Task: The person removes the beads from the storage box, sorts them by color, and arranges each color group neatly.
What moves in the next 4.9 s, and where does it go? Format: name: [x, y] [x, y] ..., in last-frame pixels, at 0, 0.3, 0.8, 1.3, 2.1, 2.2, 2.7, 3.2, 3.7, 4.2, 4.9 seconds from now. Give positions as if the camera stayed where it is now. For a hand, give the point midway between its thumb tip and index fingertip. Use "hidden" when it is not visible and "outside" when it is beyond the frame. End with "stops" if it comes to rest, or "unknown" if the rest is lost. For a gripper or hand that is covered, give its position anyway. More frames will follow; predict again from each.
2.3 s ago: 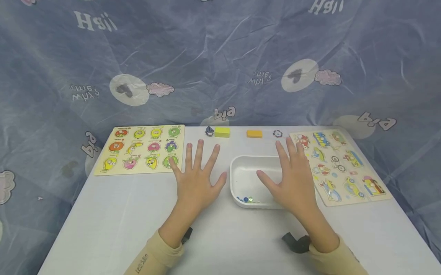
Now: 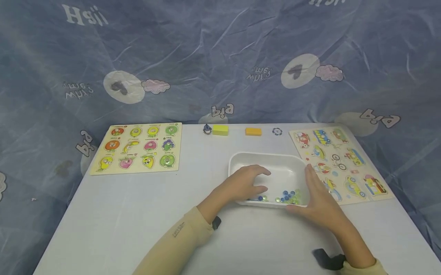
blue glass bead: [260, 198] [260, 198] hidden hidden hidden hidden [267, 183] [227, 169] [174, 173] [152, 178] [149, 184]
left hand: [273, 182] [266, 195] [264, 200] [263, 201] [263, 201] [264, 200] [271, 184] [233, 172] [180, 174] [159, 180] [156, 187]

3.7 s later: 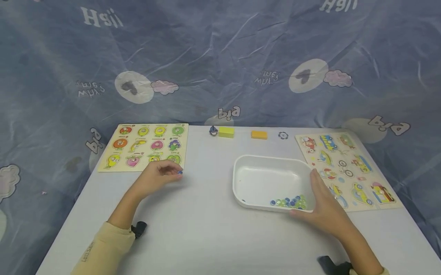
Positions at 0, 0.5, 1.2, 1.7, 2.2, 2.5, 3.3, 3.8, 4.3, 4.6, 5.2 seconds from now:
blue glass bead: [181, 172] [159, 177] [156, 183] stops
left hand: [186, 174] [165, 179] [162, 186] [160, 187] [160, 187] [160, 187] [159, 184] [174, 180] [237, 185] [270, 182] [284, 189]

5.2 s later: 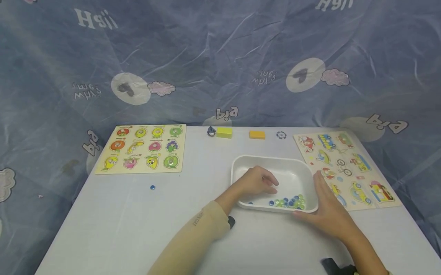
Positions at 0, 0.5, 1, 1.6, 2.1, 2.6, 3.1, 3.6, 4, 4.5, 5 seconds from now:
pale green glass bead: hidden hidden hidden hidden hidden [284, 190] [236, 180] [169, 192] [146, 203] [147, 207] [147, 209]
left hand: [282, 189] [278, 196] [280, 201] [283, 203] [284, 204] [289, 192] [241, 182] [174, 195] [151, 205] [151, 209] [151, 211]

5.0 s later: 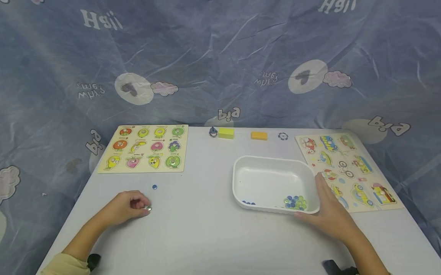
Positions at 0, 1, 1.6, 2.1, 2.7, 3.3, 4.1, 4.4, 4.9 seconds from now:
left hand: [153, 210] [154, 206] [217, 191] [282, 188] [290, 195] [293, 197] [292, 202] stops

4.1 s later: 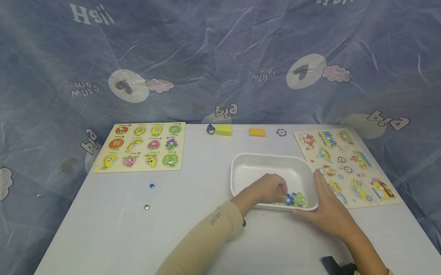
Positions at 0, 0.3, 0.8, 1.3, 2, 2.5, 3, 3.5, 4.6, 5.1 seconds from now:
green glass bead: hidden hidden hidden [288, 183] [211, 173] [159, 192] [159, 200] [160, 203] stops
left hand: [290, 199] [290, 200] [291, 201] [294, 185] [217, 176] [164, 195] [163, 202] [164, 206] stops

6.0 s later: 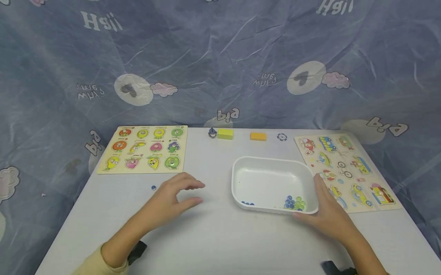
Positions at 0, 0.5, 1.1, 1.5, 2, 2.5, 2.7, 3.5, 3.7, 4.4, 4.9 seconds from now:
blue glass bead: hidden hidden hidden hidden hidden hidden hidden hidden [290, 189] [228, 167] [173, 170]
left hand: [208, 194] [268, 189] [291, 196] [289, 202] [292, 206] [294, 207] [294, 208] [296, 199] [294, 190] [233, 169] [178, 172]

